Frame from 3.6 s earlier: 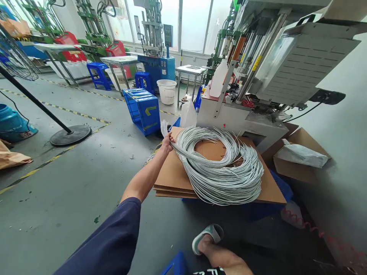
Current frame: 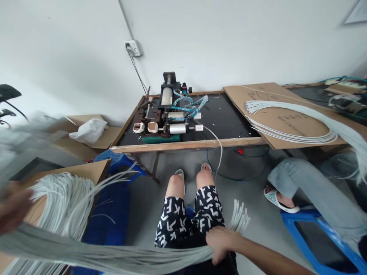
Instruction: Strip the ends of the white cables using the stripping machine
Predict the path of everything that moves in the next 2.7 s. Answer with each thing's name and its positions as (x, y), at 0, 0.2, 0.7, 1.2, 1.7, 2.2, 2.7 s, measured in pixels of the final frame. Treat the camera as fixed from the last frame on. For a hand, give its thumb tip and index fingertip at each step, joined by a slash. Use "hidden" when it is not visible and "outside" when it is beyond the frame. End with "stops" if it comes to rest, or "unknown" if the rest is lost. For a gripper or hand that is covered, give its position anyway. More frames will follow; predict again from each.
bundle of white cables: (132, 258) (144, 248) (164, 183) (168, 181) (173, 177) (177, 178) (178, 182)
right hand: (216, 265)/(216, 258) (219, 260)/(215, 247) (202, 230)/(195, 215) (165, 173)/(158, 170) (163, 167)/(160, 167) (163, 170)/(160, 171) (162, 178)/(160, 176)

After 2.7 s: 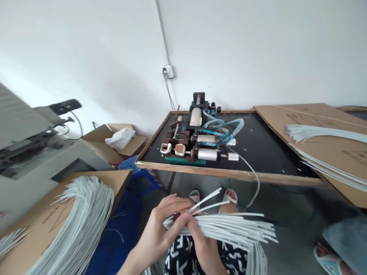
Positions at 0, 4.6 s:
bundle of white cables: (206, 227) (200, 236)
left hand: (186, 215)/(192, 211) (172, 214)/(180, 204)
right hand: (188, 215)/(184, 208) (180, 222)/(174, 222)

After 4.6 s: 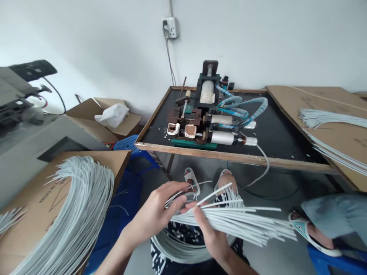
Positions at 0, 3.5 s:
bundle of white cables: (215, 219) (239, 229)
left hand: (183, 198)/(190, 187) (176, 159)/(173, 151)
right hand: (194, 207)/(186, 206) (213, 209)/(203, 210)

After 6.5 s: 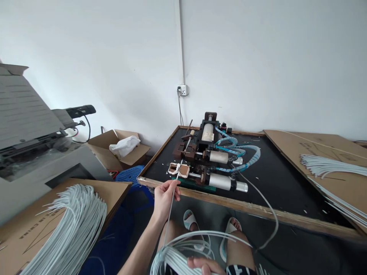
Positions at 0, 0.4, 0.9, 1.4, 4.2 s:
left hand: (178, 179)/(180, 185) (179, 180)/(181, 184) (191, 243)/(200, 244) (220, 270)/outside outside

